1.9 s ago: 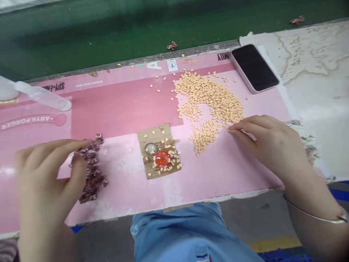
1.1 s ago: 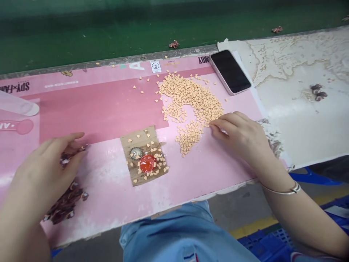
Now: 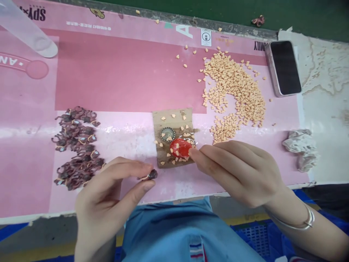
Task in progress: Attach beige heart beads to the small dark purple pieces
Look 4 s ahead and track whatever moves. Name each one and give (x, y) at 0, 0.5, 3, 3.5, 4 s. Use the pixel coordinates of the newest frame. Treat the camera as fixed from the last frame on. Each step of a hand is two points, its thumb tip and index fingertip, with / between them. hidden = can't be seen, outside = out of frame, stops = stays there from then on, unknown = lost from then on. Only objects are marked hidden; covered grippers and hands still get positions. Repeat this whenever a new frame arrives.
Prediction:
dark purple piece: (151, 175) (160, 184) outside stops
left hand: (149, 178)/(151, 173) (165, 188)/(159, 175) unknown

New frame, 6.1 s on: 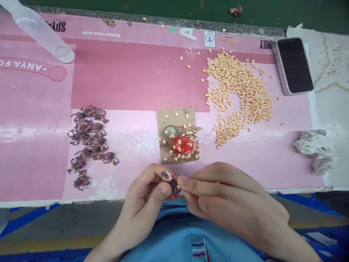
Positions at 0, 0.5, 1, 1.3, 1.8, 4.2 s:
dark purple piece: (171, 183) (172, 177) outside outside stops
left hand: (171, 177)/(173, 186) (172, 177)/(178, 172) outside/(126, 8) (122, 1)/outside (98, 124)/(105, 122) (128, 168)/(130, 163)

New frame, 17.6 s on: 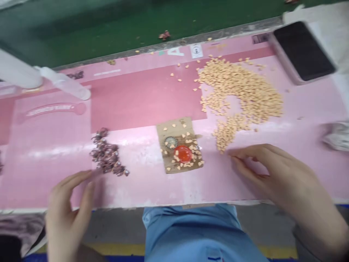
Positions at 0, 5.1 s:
left hand: (84, 187)/(86, 170) (179, 180)/(167, 174)
right hand: (234, 158)/(231, 160) (192, 189)/(187, 206)

